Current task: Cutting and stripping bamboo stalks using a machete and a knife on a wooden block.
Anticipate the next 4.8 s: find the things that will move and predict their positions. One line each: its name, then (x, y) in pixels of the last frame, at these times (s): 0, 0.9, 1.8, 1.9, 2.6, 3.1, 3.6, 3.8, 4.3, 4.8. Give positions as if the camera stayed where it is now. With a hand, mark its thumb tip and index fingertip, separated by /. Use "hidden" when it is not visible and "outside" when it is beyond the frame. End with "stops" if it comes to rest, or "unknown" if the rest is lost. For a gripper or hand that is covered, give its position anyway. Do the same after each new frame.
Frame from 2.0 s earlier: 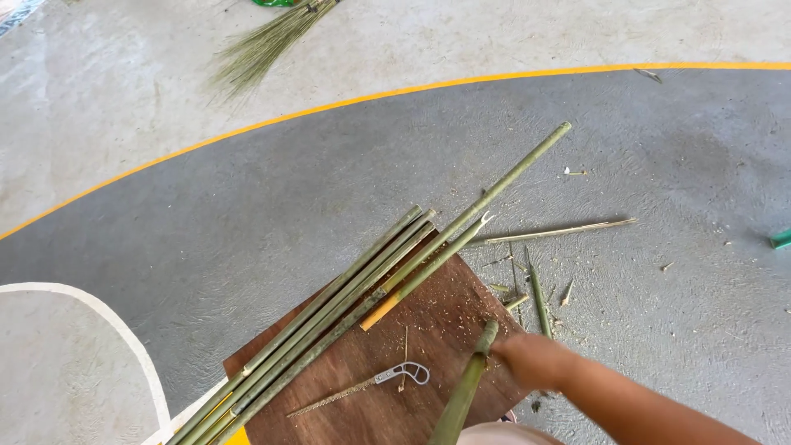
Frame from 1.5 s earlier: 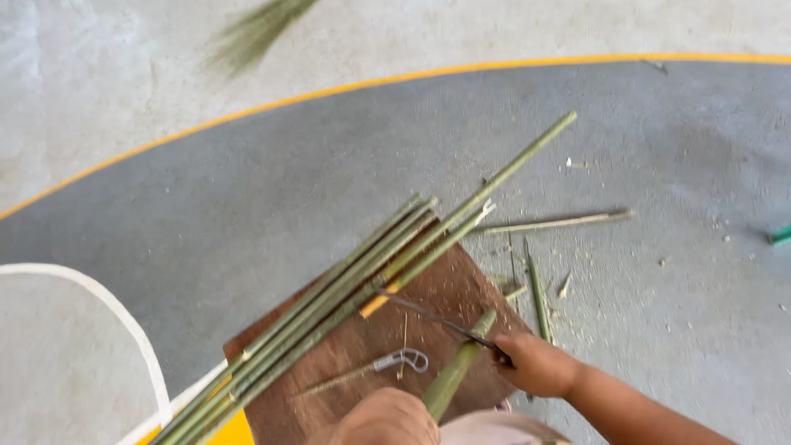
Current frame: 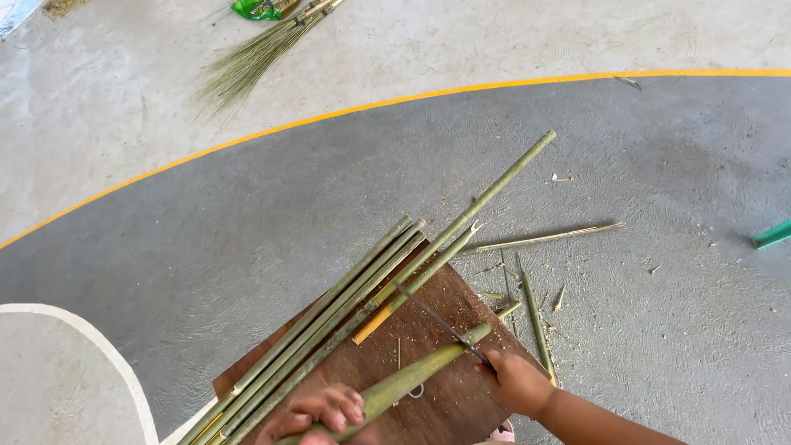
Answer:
machete with black handle: (445, 326) (442, 331) (450, 308) (451, 310) (414, 362) (438, 335) (460, 307) (479, 316) (430, 334) (410, 327)
thick green bamboo stalk: (383, 393) (395, 388) (397, 380) (397, 378) (389, 370) (388, 362) (362, 347) (363, 351) (388, 364) (403, 365)
left hand: (311, 433)/(310, 417) (365, 410)/(369, 427) (367, 398)/(372, 424) (362, 397)/(367, 423) (348, 378)/(351, 397) (355, 372)/(357, 394) (307, 363)/(316, 376) (300, 365)/(305, 373) (350, 437)/(324, 440) outside
right hand: (476, 370)/(486, 373) (475, 377)/(484, 378) (483, 354)/(491, 357) (488, 349)/(497, 351) (471, 398)/(474, 384) (475, 371)/(478, 365) (485, 352)/(489, 352) (503, 346)/(507, 345) (473, 367)/(478, 369) (467, 373)/(475, 369)

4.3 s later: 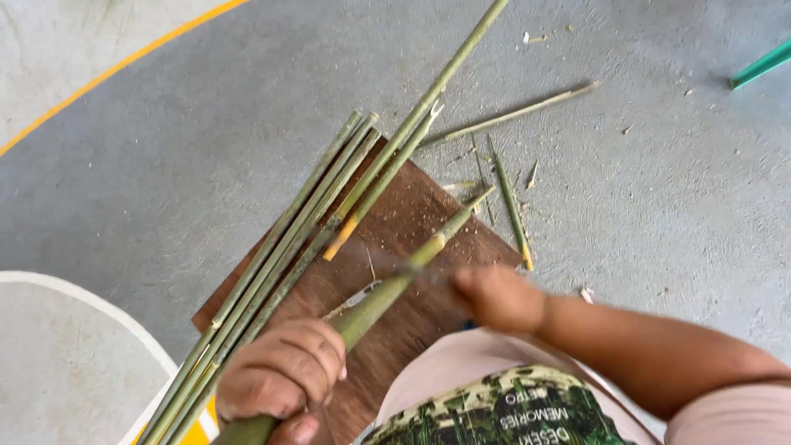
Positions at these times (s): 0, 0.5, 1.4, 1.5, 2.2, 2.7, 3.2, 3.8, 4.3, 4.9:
machete with black handle: (408, 268) (386, 265) (407, 291) (444, 256) (432, 249) (428, 242) (430, 261) (451, 228) (438, 245) (417, 248)
thick green bamboo stalk: (353, 325) (368, 324) (370, 338) (368, 340) (348, 337) (365, 343) (386, 347) (377, 347) (367, 347) (374, 346)
left hand: (320, 413)/(295, 417) (352, 430)/(315, 423) (331, 412)/(320, 414) (307, 421)/(322, 418) (324, 402)/(306, 401) (357, 427)/(324, 415) (330, 428)/(353, 419) (326, 420)/(334, 420) (357, 420)/(328, 408) (361, 423)/(331, 417)
right hand: (455, 293)/(461, 293) (449, 299)/(457, 294) (456, 333)/(472, 323) (478, 293)/(480, 291) (474, 275)/(473, 277) (485, 286)/(484, 289) (481, 293)/(485, 297) (494, 272)/(487, 263) (495, 296)/(487, 279) (483, 296)/(476, 276)

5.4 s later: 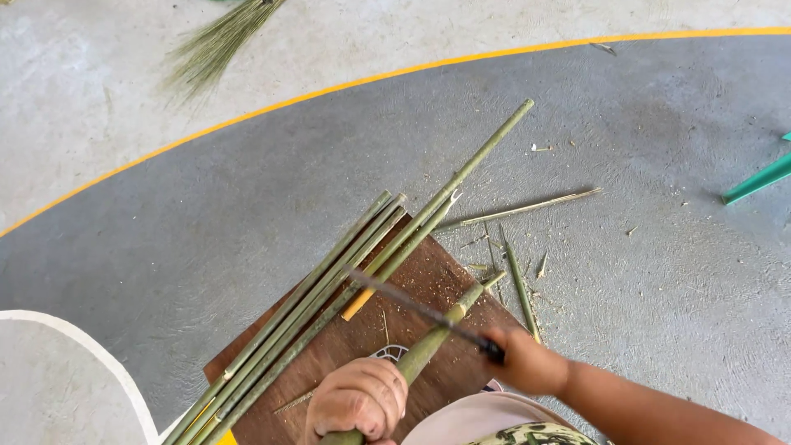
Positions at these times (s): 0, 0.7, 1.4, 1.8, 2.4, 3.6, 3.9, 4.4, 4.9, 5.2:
machete with black handle: (426, 313) (468, 299) (437, 293) (490, 289) (473, 281) (460, 290) (477, 286) (461, 298) (429, 300) (479, 280)
thick green bamboo stalk: (409, 366) (404, 367) (401, 344) (399, 355) (380, 329) (392, 346) (383, 343) (389, 343) (406, 348) (409, 349)
left hand: (398, 441)/(365, 435) (391, 435)/(356, 431) (385, 429)/(357, 413) (367, 431)/(337, 428) (283, 413)/(317, 331) (318, 418)/(316, 428) (288, 408)/(291, 408) (312, 419)/(308, 430) (351, 429)/(328, 441) (362, 438)/outside
right hand: (491, 359)/(490, 353) (512, 356)/(509, 349) (497, 351)/(493, 342) (532, 324)/(531, 312) (494, 336)/(493, 327) (488, 332)/(484, 326) (497, 335)/(498, 330) (494, 337)/(489, 326) (477, 347)/(470, 340) (494, 327)/(495, 317)

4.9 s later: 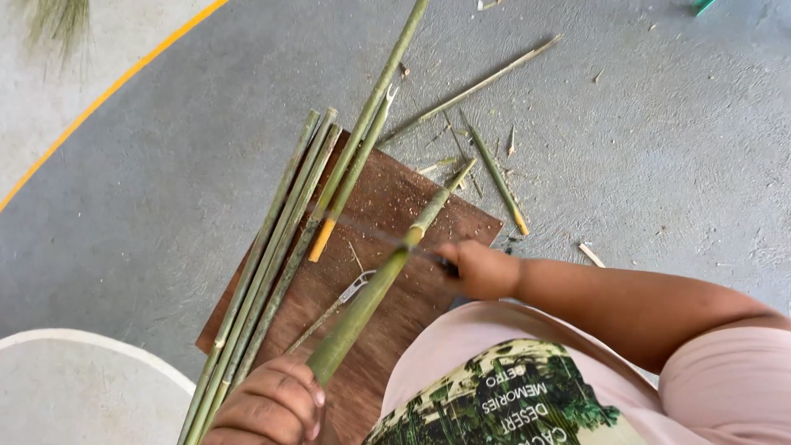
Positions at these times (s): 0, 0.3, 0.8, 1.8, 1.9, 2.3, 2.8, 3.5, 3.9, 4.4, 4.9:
machete with black handle: (398, 244) (447, 204) (429, 230) (385, 272) (415, 257) (375, 274) (394, 253) (412, 216) (425, 214) (440, 206) (421, 230)
thick green bamboo stalk: (346, 331) (350, 331) (350, 335) (386, 337) (392, 340) (382, 335) (308, 349) (276, 349) (302, 336) (316, 334) (335, 338)
left hand: (296, 441)/outside (313, 442)/outside outside outside outside (367, 434)/outside (280, 399)/(290, 405) (205, 397)/(215, 392) (200, 407)/(219, 408) (237, 426)/(251, 432) outside
right hand: (457, 275)/(449, 269) (473, 246)/(473, 236) (470, 253)/(460, 238) (461, 274)/(451, 270) (467, 269)/(459, 268) (461, 280)/(456, 279) (458, 294)/(458, 281) (466, 256)/(470, 248) (469, 249)/(465, 244) (475, 249)/(472, 240) (462, 259)/(460, 253)

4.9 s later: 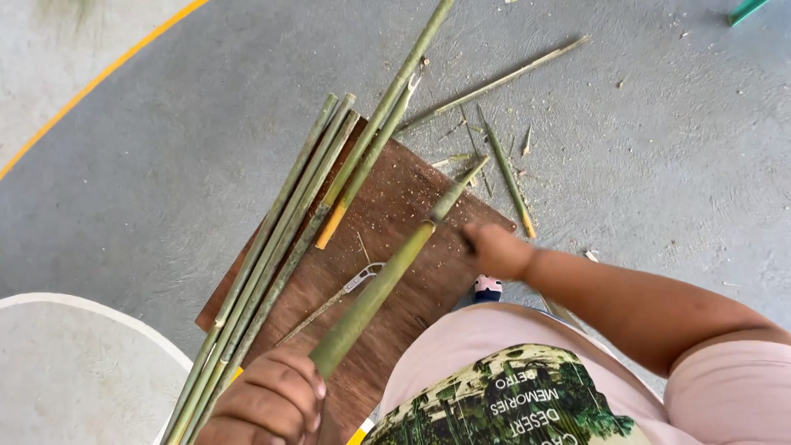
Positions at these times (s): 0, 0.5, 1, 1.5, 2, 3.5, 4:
machete with black handle: (433, 222) (430, 228) (443, 186) (406, 194) (414, 209) (334, 256) (359, 251)
thick green bamboo stalk: (346, 329) (344, 327) (264, 321) (280, 327) (297, 326) (304, 320) (304, 325)
left hand: outside outside (185, 383)/(171, 364) (201, 390)/(227, 376) (196, 426)/(226, 403) (210, 400)/(242, 405) (203, 410)/(231, 413)
right hand: (473, 254)/(470, 247) (470, 269)/(469, 258) (479, 234)/(477, 223) (445, 250)/(444, 239) (448, 247)/(447, 244) (417, 291)/(417, 283) (424, 286)/(422, 279)

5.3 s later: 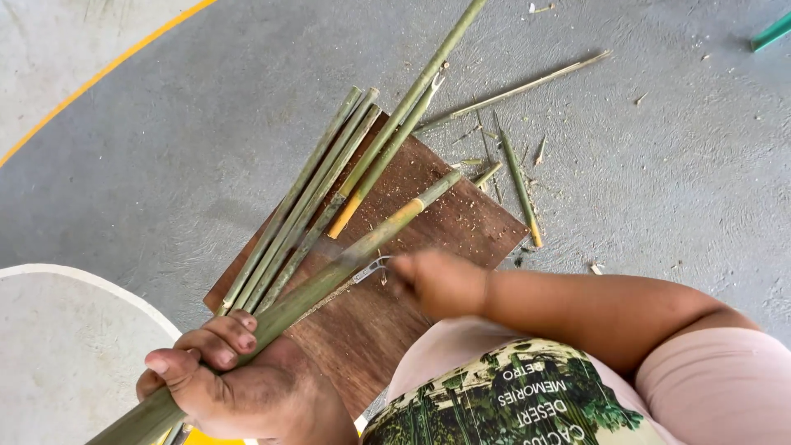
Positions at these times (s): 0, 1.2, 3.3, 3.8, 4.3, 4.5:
machete with black handle: (324, 248) (418, 213) (424, 187) (320, 296) (346, 266) (396, 221)
thick green bamboo stalk: (287, 311) (287, 314) hidden hidden (304, 355) (301, 357)
left hand: (148, 362)/(180, 369) (167, 365)/(204, 367) unknown
right hand: (404, 287)/(402, 281) (452, 248)/(453, 248) (458, 240)/(458, 232) (391, 294)/(380, 282) (391, 302)/(398, 298) (418, 279)/(423, 278)

